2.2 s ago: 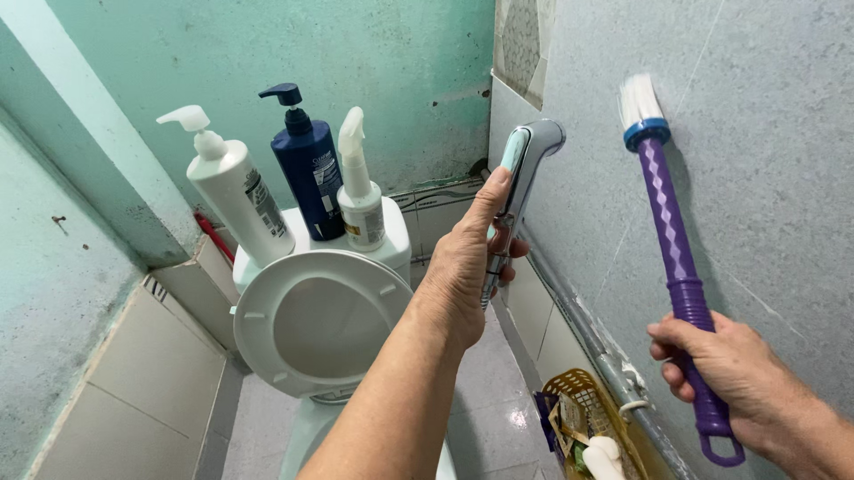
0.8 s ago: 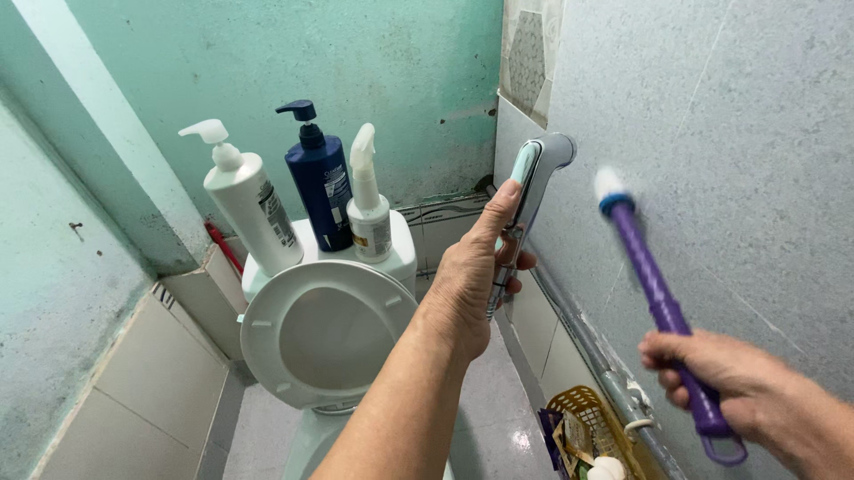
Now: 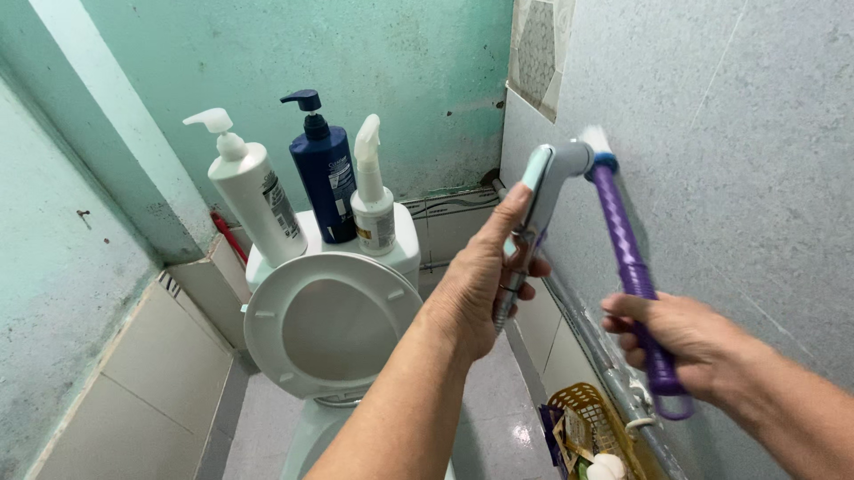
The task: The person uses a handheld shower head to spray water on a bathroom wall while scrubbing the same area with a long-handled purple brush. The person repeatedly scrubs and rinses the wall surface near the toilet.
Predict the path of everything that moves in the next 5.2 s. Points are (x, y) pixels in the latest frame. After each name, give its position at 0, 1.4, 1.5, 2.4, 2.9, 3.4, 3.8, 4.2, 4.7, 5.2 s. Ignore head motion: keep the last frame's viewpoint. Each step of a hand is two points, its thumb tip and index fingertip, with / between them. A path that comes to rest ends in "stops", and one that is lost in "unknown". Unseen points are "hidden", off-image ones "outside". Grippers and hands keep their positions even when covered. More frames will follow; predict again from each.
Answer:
purple long-handled brush: (631, 267) (512, 162) (475, 137) (580, 249) (594, 270) (602, 273) (600, 255) (574, 227) (577, 221) (583, 242)
chrome handheld shower sprayer: (535, 220) (615, 239) (614, 247) (639, 255) (654, 258) (663, 271) (652, 266) (645, 255) (623, 235) (633, 223)
left hand: (515, 197)/(538, 256) (577, 191)/(566, 243) (531, 187)/(534, 186) (555, 278)/(561, 284) (591, 290)/(592, 303) (607, 279)/(607, 285) (600, 264)/(591, 264) (579, 236)/(573, 251) (585, 231)/(582, 249) (585, 243)/(583, 258)
right hand: (604, 308)/(611, 313) (574, 256)/(562, 256) (572, 265)/(561, 272) (644, 230)/(613, 260) (672, 229)/(634, 257) (680, 234)/(638, 263) (673, 228)/(634, 260) (656, 220)/(622, 252) (643, 199)/(601, 233) (662, 186)/(616, 217)

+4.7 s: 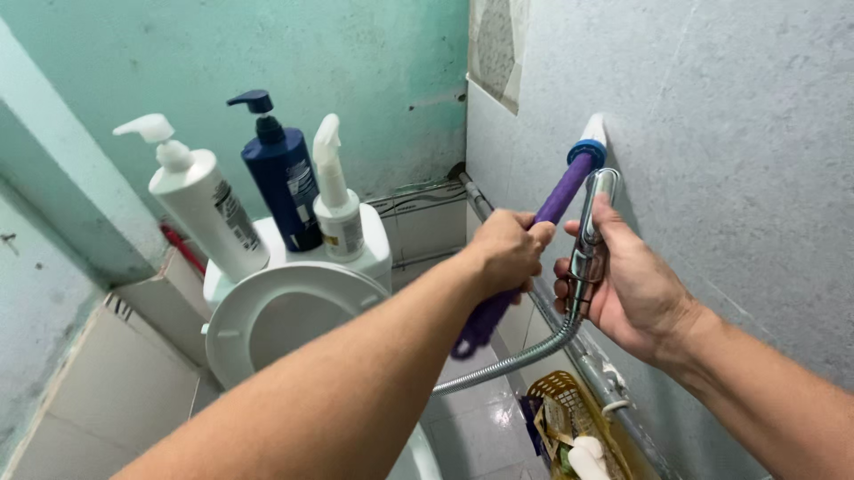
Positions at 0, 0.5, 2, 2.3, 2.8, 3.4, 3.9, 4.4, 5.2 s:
purple long-handled brush: (544, 223) (551, 243) (526, 231) (514, 218) (520, 190) (493, 245) (509, 199) (525, 202) (523, 247)
chrome handheld shower sprayer: (590, 236) (598, 223) (570, 207) (549, 199) (560, 169) (539, 182) (578, 179) (578, 185) (609, 250)
left hand: (553, 233)/(550, 249) (553, 245)/(551, 258) (534, 234)/(537, 246) (525, 226)/(528, 239) (524, 202)/(522, 215) (497, 246)/(499, 251) (515, 208)/(520, 217) (527, 203)/(533, 218) (522, 250)/(533, 253)
right hand: (607, 200)/(568, 235) (624, 186)/(582, 217) (587, 168)/(553, 204) (569, 160)/(534, 194) (584, 132)/(541, 171) (556, 139)/(519, 176) (599, 143)/(556, 176) (602, 137)/(559, 172) (631, 224)/(586, 251)

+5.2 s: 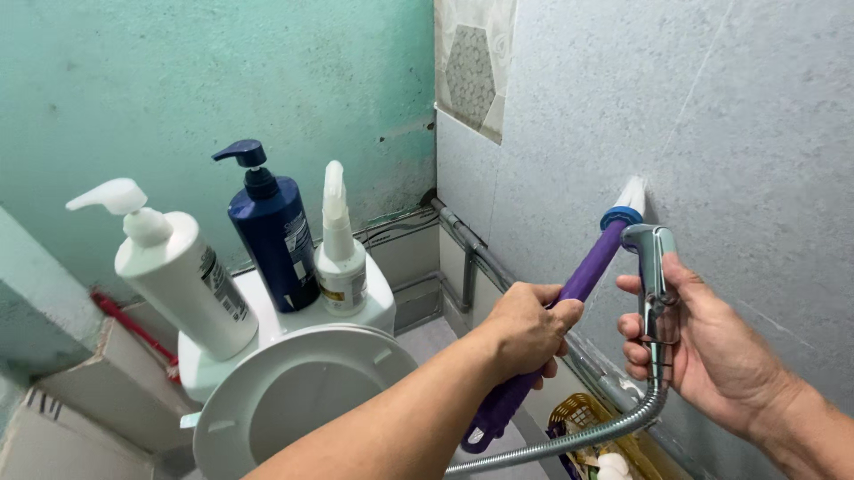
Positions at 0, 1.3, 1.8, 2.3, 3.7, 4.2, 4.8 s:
purple long-handled brush: (571, 296) (599, 322) (604, 315) (633, 292) (593, 243) (592, 281) (598, 321)
chrome handheld shower sprayer: (655, 289) (664, 311) (675, 308) (688, 315) (668, 269) (661, 289) (672, 297)
left hand: (579, 303)/(577, 300) (592, 301)/(609, 334) (605, 300)/(612, 321) (632, 289)/(639, 309) (603, 245)/(598, 255) (600, 273)/(603, 288) (608, 303)/(609, 326)
right hand: (678, 263)/(626, 290) (689, 277)/(643, 302) (702, 273)/(646, 294) (710, 283)/(662, 306) (695, 235)/(644, 260) (688, 254)/(646, 279) (696, 264)/(659, 292)

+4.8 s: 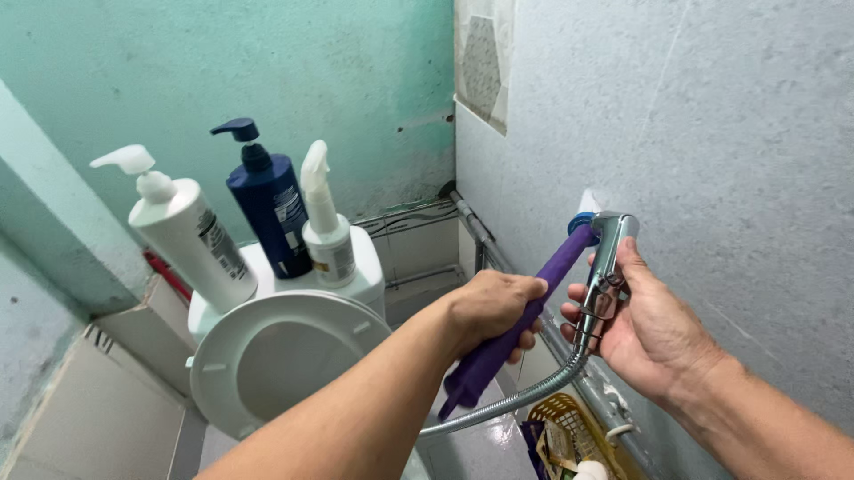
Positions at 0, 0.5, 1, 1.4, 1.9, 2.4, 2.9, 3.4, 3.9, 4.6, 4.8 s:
purple long-handled brush: (536, 296) (528, 293) (519, 229) (514, 248) (534, 250) (519, 247) (510, 218) (506, 220) (501, 213) (484, 202) (489, 205)
chrome handheld shower sprayer: (604, 275) (599, 284) (581, 223) (577, 220) (588, 232) (564, 206) (553, 191) (543, 189) (533, 184) (520, 161) (524, 167)
left hand: (545, 278)/(550, 303) (537, 281)/(541, 304) (522, 226)/(530, 226) (519, 243)/(524, 260) (544, 245)/(551, 265) (529, 240)/(540, 257) (520, 211)/(526, 226) (515, 208)/(524, 227) (506, 204)/(516, 220) (496, 190)/(506, 202) (500, 195)/(508, 211)
right hand: (630, 243)/(592, 269) (624, 251)/(584, 275) (607, 196)/(576, 229) (601, 189)/(563, 219) (611, 196)/(574, 226) (581, 171)/(544, 203) (560, 154)/(539, 185) (550, 152)/(530, 181) (540, 146)/(519, 180) (534, 130)/(513, 160) (536, 136)/(515, 166)

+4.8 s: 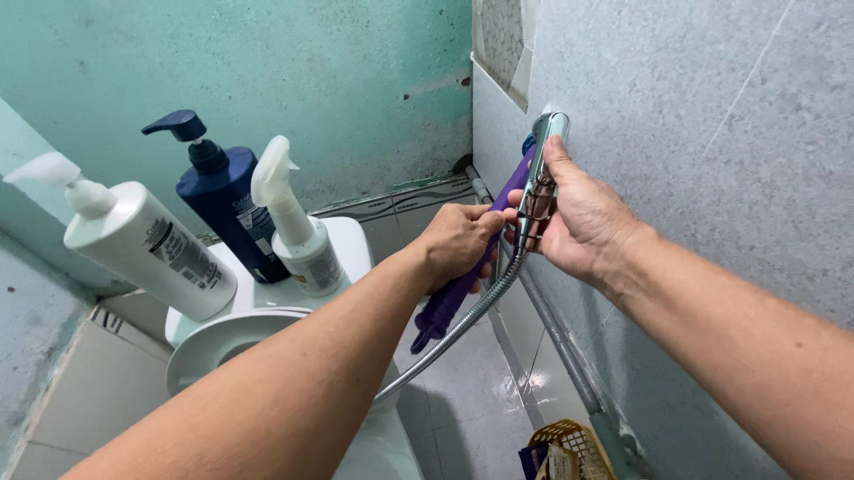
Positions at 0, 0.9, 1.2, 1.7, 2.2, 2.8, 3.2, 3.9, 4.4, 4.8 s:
purple long-handled brush: (490, 224) (495, 231) (488, 287) (510, 279) (518, 307) (516, 297) (508, 310) (515, 290) (516, 330) (521, 311)
chrome handheld shower sprayer: (539, 177) (549, 205) (555, 212) (575, 232) (585, 251) (588, 263) (589, 259) (578, 250) (595, 253) (596, 251)
left hand: (504, 214)/(515, 231) (505, 223)/(515, 242) (495, 270)/(511, 280) (517, 267)/(526, 289) (530, 293)/(539, 318) (519, 277)/(530, 305) (507, 294)/(520, 318) (524, 275)/(537, 300) (521, 311)/(532, 336) (526, 297)/(539, 319)
right hand: (559, 137)/(528, 174) (569, 168)/(536, 206) (575, 174)/(539, 202) (595, 193)/(556, 222) (606, 212)/(566, 241) (610, 218)/(574, 251) (611, 214)/(575, 250) (604, 209)/(562, 241) (616, 212)/(573, 238) (620, 210)/(578, 243)

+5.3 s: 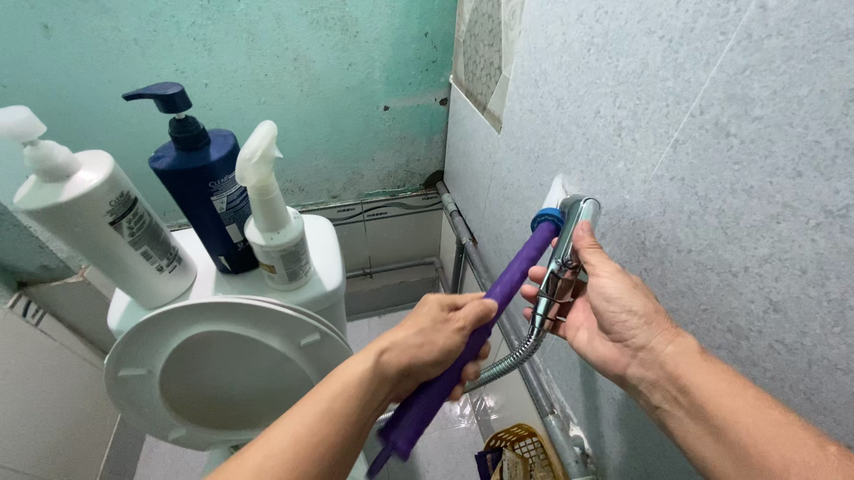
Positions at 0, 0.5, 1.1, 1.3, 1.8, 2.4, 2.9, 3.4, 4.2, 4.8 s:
purple long-handled brush: (486, 312) (483, 328) (490, 335) (494, 352) (489, 302) (500, 252) (488, 287) stops
chrome handheld shower sprayer: (563, 261) (563, 287) (560, 287) (557, 283) (556, 272) (556, 260) (558, 251) (562, 252) (558, 242) (557, 246)
left hand: (493, 301)/(506, 320) (487, 319)/(487, 344) (496, 322)/(498, 350) (503, 332)/(504, 356) (502, 286)/(508, 305) (507, 247)/(513, 269) (501, 271)/(512, 284) (497, 277)/(511, 300) (494, 255)/(506, 278) (499, 264)/(511, 287)
right hand: (585, 226)/(545, 253) (584, 246)/(552, 281) (581, 246)/(553, 280) (578, 244)/(550, 280) (580, 235)/(552, 268) (580, 222)/(551, 254) (582, 220)/(553, 249) (586, 214)/(553, 243) (582, 203)/(552, 235) (582, 207)/(551, 240)

